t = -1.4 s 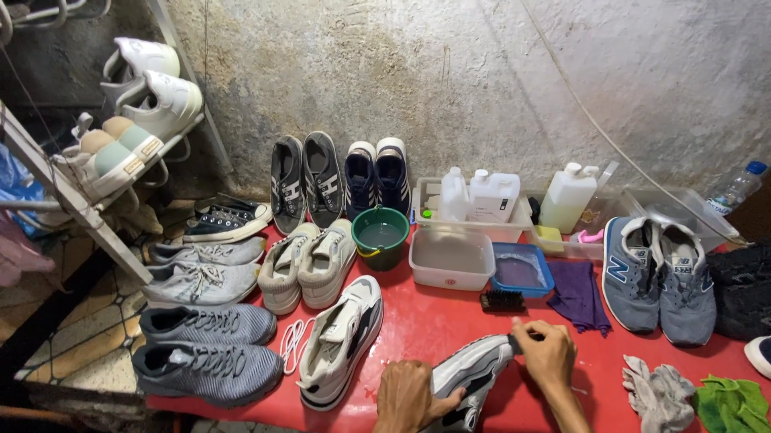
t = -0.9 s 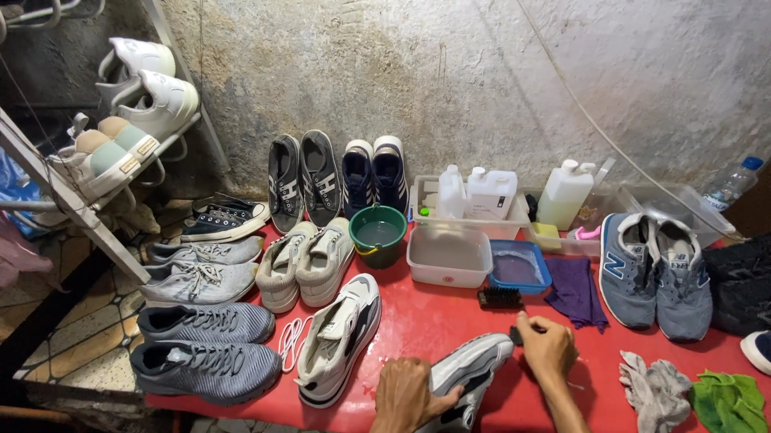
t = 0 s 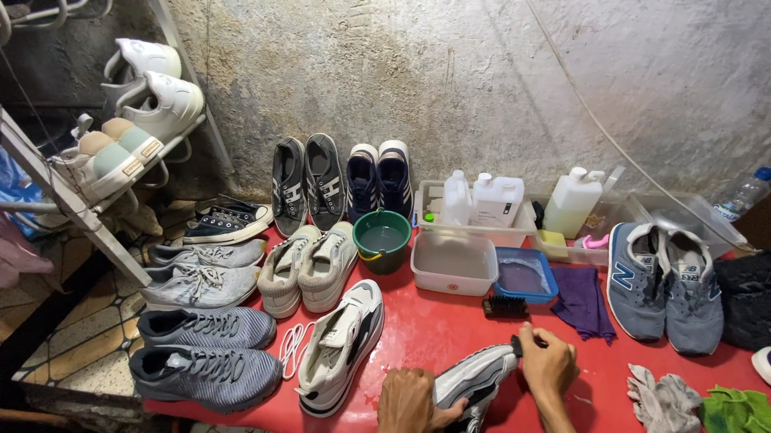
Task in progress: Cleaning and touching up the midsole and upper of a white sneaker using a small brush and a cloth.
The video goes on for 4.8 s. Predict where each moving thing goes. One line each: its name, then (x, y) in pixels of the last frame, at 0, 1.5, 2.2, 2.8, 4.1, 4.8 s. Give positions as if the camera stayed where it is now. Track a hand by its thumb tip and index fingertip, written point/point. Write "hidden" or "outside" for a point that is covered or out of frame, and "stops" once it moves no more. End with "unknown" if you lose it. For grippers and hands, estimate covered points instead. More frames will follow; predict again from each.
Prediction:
white sneaker with gray and black panels: (471, 385) (458, 391) (442, 404) (441, 408) (434, 406) (438, 401)
small black brush: (518, 345) (489, 362) (471, 369) (462, 369) (452, 374) (465, 378)
left hand: (464, 400)/(422, 397) (461, 406)/(426, 389) (444, 420)/(421, 393) (444, 423)/(420, 394) (437, 422)/(419, 396) (443, 422)/(418, 396)
right hand: (523, 327)/(521, 340) (468, 350)/(476, 360) (448, 355)/(457, 365) (441, 358)/(449, 369) (431, 363)/(441, 369) (443, 366)/(452, 374)

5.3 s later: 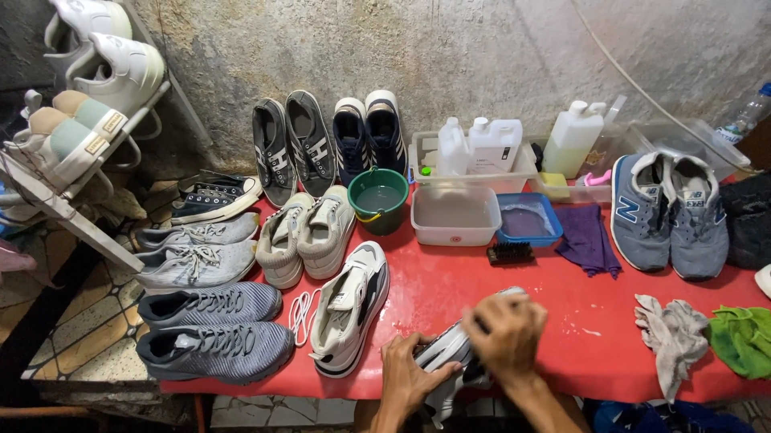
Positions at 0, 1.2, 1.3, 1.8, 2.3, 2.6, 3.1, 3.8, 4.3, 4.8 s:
white sneaker with gray and black panels: (454, 349) (458, 353) (463, 346) (460, 352) (474, 343) (475, 340) (471, 345) (462, 347) stops
small black brush: (481, 325) (485, 322) (507, 300) (484, 331) (520, 296) (526, 292) (496, 314) (485, 325) (473, 326) (478, 323)
left hand: (459, 367)/(432, 346) (463, 372)/(432, 347) (463, 371)/(431, 347) (478, 380)/(440, 349) (471, 374)/(447, 333) (471, 372)/(451, 334) (473, 372)/(461, 336) (471, 373)/(459, 341) (466, 373)/(448, 341) (466, 377)/(458, 341)
right hand: (467, 309)/(478, 316) (468, 309)/(471, 319) (486, 291)/(494, 301) (473, 310)/(483, 321) (498, 287)/(503, 300) (505, 283)/(506, 291) (484, 292)/(491, 303) (469, 312)/(477, 318) (459, 309)/(469, 317) (460, 309)/(462, 321)

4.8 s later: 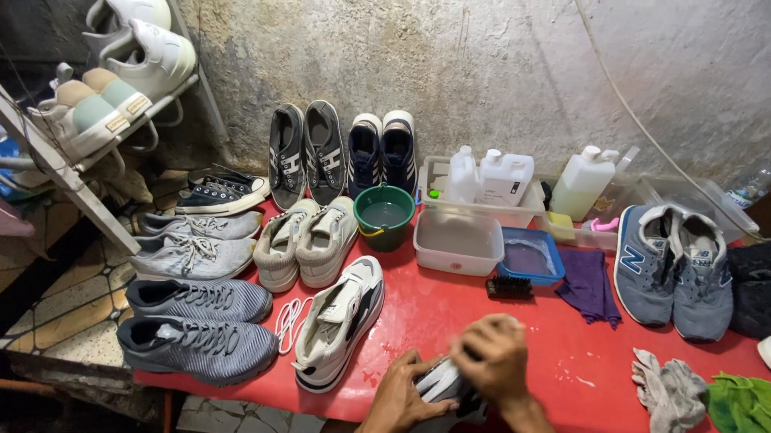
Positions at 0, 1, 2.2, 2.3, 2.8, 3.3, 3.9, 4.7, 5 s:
white sneaker with gray and black panels: (446, 379) (466, 366) (467, 366) (465, 368) (462, 367) (452, 373) (445, 374) (462, 371) (463, 369)
small black brush: (470, 352) (511, 322) (524, 322) (507, 332) (514, 322) (483, 355) (472, 371) (498, 330) (509, 324)
left hand: (450, 409)/(446, 369) (456, 404)/(444, 354) (454, 401)/(445, 354) (457, 400)/(448, 353) (456, 403)/(445, 355) (456, 404)/(449, 353) (455, 404)/(448, 356) (454, 401)/(444, 352) (412, 385)/(441, 355)
right hand: (452, 336)/(453, 348) (510, 309)/(511, 321) (513, 306)/(513, 317) (490, 316)/(498, 329) (490, 312)/(497, 323) (467, 337)/(475, 347) (459, 350)/(466, 358) (479, 315)/(487, 326) (496, 307)/(500, 319)

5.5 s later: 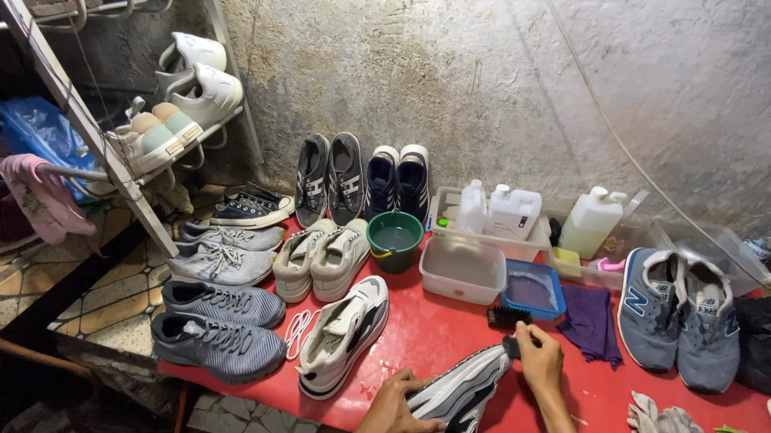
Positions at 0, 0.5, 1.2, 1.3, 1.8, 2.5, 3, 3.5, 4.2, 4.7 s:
white sneaker with gray and black panels: (463, 391) (455, 397) (458, 404) (455, 407) (459, 393) (442, 400) (440, 398) (460, 388) (447, 402) (460, 396)
small black brush: (512, 346) (503, 350) (494, 340) (479, 354) (518, 353) (468, 380) (474, 372) (428, 400) (489, 366) (539, 369)
left hand: (445, 427)/(437, 378) (447, 426)/(441, 386) (446, 426)/(441, 380) (445, 429)/(441, 385) (445, 422)/(440, 381) (445, 424)/(438, 386) (443, 425)/(429, 386) (431, 417)/(421, 391) (441, 425)/(420, 392) (440, 423)/(422, 389)
right hand: (516, 324)/(511, 344) (506, 323)/(506, 338) (496, 316)/(500, 340) (478, 323)/(484, 349) (526, 332)/(519, 348) (457, 357)/(469, 372) (456, 357)/(461, 369) (419, 376)/(429, 388) (475, 353)/(475, 361) (529, 348)/(536, 366)

